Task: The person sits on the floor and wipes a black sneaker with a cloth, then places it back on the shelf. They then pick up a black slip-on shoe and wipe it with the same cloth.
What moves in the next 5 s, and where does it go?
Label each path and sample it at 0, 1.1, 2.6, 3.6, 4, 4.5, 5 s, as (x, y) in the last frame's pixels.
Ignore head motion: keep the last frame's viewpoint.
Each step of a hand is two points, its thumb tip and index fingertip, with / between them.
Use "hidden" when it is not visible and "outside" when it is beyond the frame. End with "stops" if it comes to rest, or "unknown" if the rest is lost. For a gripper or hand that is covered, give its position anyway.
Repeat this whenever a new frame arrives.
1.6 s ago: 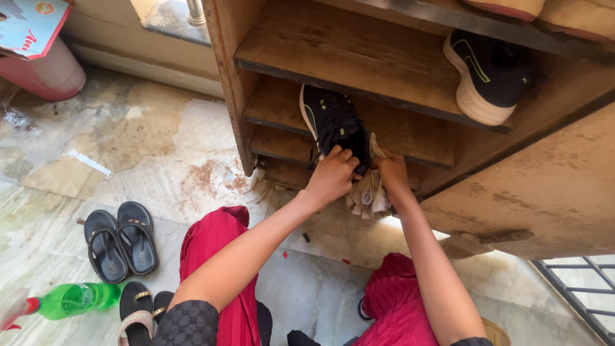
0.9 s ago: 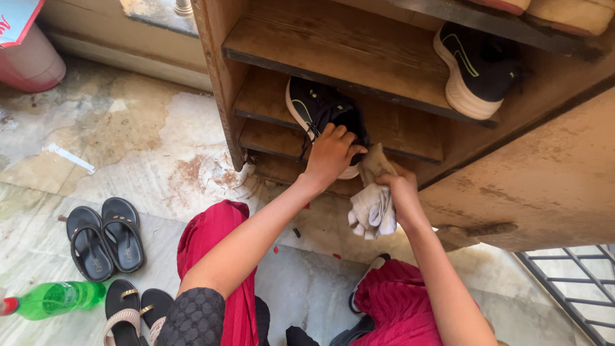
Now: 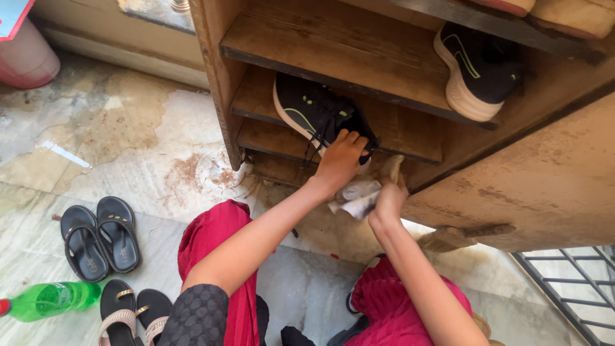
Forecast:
black sneaker with green stripe: (322, 115) (320, 120) (323, 121) (316, 132) stops
dirty beige cloth: (363, 193) (352, 196) (364, 175) (365, 178) (379, 174) (362, 183) (363, 179)
left hand: (365, 153)/(365, 142) (364, 151)/(361, 145) (340, 141)/(344, 131) (349, 149)/(353, 144) stops
right hand: (378, 178)/(382, 165) (367, 177)/(367, 167) (384, 160)/(391, 141) (383, 159)/(380, 146) (398, 156)/(403, 138) (379, 164)/(379, 156) (377, 160)/(379, 145)

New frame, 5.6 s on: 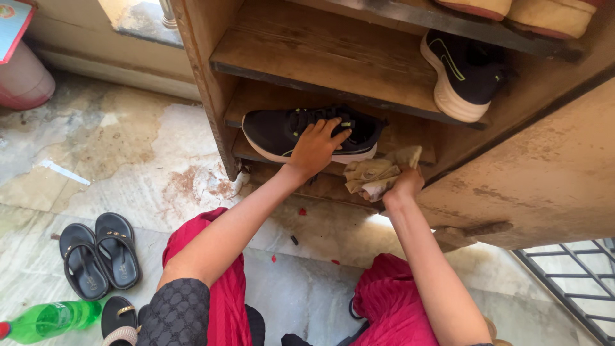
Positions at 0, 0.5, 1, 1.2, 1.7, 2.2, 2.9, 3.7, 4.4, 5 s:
dirty beige cloth: (378, 174) (355, 181) (357, 176) (362, 172) (356, 183) (351, 180) (363, 185) (352, 172) (317, 184) (369, 170)
left hand: (338, 145)/(348, 129) (332, 154)/(348, 138) (336, 159)/(351, 138) (336, 166)/(350, 137) (331, 156)/(352, 136) (335, 154)/(349, 139) (327, 150)/(348, 130) (337, 139)/(339, 125) (328, 130)/(331, 116) (324, 134)/(332, 119)
right hand: (398, 163)/(400, 155) (372, 160)/(373, 152) (370, 156)/(374, 141) (378, 156)/(382, 137) (377, 164)/(377, 160) (368, 159)/(367, 150) (379, 170)/(379, 157) (372, 155)/(376, 134) (326, 172)/(336, 153) (383, 148)/(390, 134)

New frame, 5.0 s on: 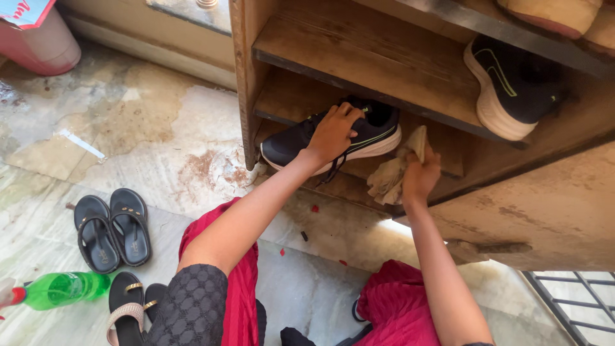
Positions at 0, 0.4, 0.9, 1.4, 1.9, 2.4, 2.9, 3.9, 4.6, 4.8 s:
dirty beige cloth: (393, 174) (366, 174) (334, 200) (381, 164) (352, 180) (384, 174) (368, 170) (385, 169) (346, 177) (337, 192)
right hand: (410, 154)/(418, 139) (383, 157)/(400, 138) (346, 177)/(345, 168) (404, 147)/(401, 138) (366, 162)/(373, 142) (404, 159)/(407, 142) (384, 153)/(397, 124) (408, 154)/(416, 128) (355, 169)/(360, 138) (343, 181)/(340, 154)

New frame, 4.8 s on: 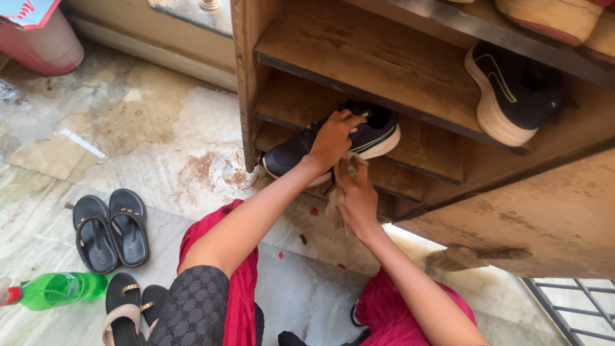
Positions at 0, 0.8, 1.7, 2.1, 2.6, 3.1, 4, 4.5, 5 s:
dirty beige cloth: (338, 197) (359, 179) (335, 221) (387, 181) (375, 175) (345, 202) (372, 173) (352, 190) (398, 184)
left hand: (345, 137)/(364, 122) (352, 139)/(367, 128) (354, 137)/(366, 130) (359, 137)/(372, 129) (364, 144)/(370, 136) (361, 143)/(365, 130) (361, 145)/(369, 134) (360, 144)/(367, 134) (357, 143)/(363, 136)
right hand: (344, 186)/(342, 158) (376, 159)/(380, 129) (338, 204)/(331, 183) (411, 162)/(414, 148) (394, 151)/(404, 127) (361, 179)/(362, 164) (394, 150)/(398, 132) (371, 168)/(378, 150) (415, 162)/(417, 145)

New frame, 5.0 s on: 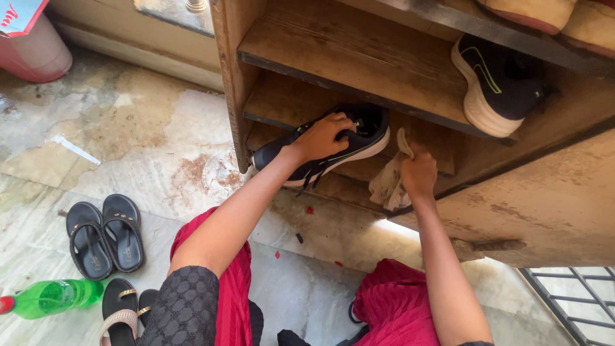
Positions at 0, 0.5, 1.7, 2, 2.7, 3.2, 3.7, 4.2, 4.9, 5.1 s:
black sneaker with green stripe: (323, 145) (324, 144) (326, 147) (328, 150) (331, 154) stops
dirty beige cloth: (390, 179) (365, 173) (334, 200) (374, 168) (351, 183) (362, 196) (355, 179) (359, 181) (344, 184) (338, 195)
left hand: (346, 140)/(352, 133) (348, 141)/(356, 130) (352, 137)/(358, 125) (354, 146)/(366, 132) (358, 140)/(363, 127) (356, 140)/(361, 129) (353, 140)/(356, 133) (354, 144)/(354, 136) stops
right hand: (406, 157)/(408, 139) (389, 156)/(396, 133) (350, 178)/(348, 167) (398, 156)/(401, 140) (365, 162)/(369, 151) (376, 171)/(378, 156) (365, 154)/(376, 134) (367, 160)/(373, 140) (347, 177)/(351, 151) (343, 189)/(340, 165)

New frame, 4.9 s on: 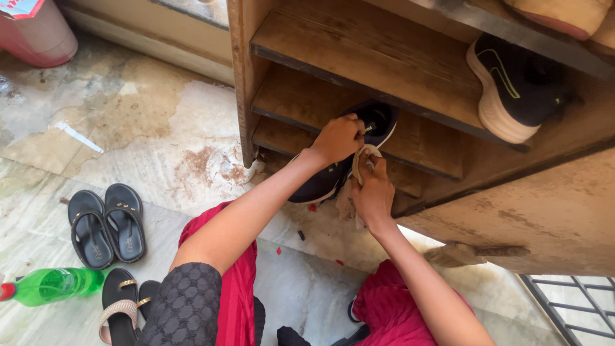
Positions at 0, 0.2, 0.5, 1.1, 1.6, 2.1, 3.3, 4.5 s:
dirty beige cloth: (352, 185) (345, 195) (363, 201) (364, 174) (349, 198) (362, 179) (362, 180) (375, 192)
left hand: (359, 138)/(359, 136) (359, 138)/(360, 135) (362, 138)/(362, 136) (362, 135)/(361, 134) (360, 134)/(361, 132) (363, 136)/(363, 135) (362, 130)/(359, 127) (362, 155)/(362, 149)
right hand: (355, 178)/(360, 151) (350, 189)/(348, 166) (371, 177)/(369, 163) (369, 165)/(375, 139) (355, 191)/(347, 175) (373, 160)/(383, 133) (365, 171)/(370, 147) (378, 170)/(378, 152)

